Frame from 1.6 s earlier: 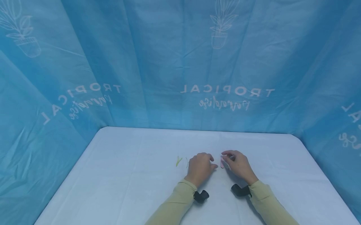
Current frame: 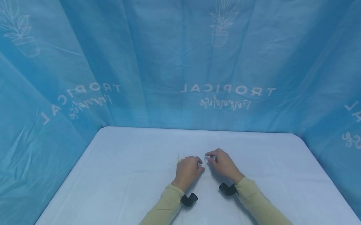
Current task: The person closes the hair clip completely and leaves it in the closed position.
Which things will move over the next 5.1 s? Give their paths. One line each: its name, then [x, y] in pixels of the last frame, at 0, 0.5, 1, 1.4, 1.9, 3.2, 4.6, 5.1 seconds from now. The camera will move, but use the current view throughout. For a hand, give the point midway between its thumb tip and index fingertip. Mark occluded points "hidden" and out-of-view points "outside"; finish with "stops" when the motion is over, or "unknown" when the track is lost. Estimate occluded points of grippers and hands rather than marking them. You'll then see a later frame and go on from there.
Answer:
left hand: [203, 167] [204, 168] [204, 169] [204, 168] [204, 168] [202, 164] [198, 160] [198, 159]

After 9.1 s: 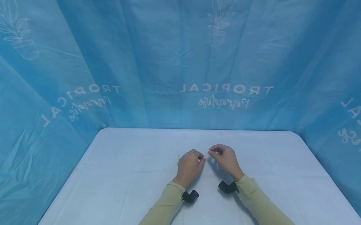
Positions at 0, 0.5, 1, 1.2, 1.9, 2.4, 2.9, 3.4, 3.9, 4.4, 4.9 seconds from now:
pale yellow hair clip: [206, 157] [209, 157] [211, 157] [213, 157] [216, 157] [217, 159] stops
left hand: [204, 159] [208, 160] [212, 160] [213, 161] [217, 162] [218, 164] [218, 165] [218, 164] [217, 165] [213, 162] [200, 159]
right hand: [210, 152] [212, 151] [213, 151] [214, 151] [217, 151] [219, 151] [219, 153] [219, 154] [219, 153] [218, 150] [214, 151]

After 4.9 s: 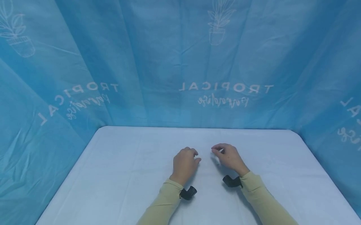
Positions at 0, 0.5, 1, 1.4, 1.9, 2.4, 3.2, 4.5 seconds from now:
left hand: [199, 158] [191, 158] [192, 163] [195, 166] [197, 168] [197, 168] [196, 166] [192, 161]
right hand: [213, 150] [204, 152] [195, 155] [194, 156] [194, 158] [194, 159] [196, 157] [198, 155]

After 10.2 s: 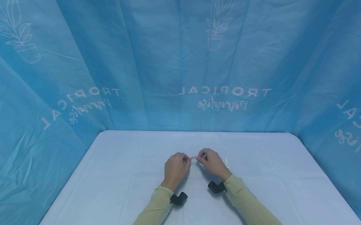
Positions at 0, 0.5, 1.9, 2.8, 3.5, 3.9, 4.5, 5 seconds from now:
pink hair clip: [193, 157] [195, 157] [202, 156] [208, 157] [211, 159] [211, 161] stops
left hand: [189, 160] [191, 159] [201, 160] [209, 161] [211, 163] stops
right hand: [199, 158] [200, 157] [205, 150] [209, 151] [212, 152] [213, 153] [214, 155] [214, 156]

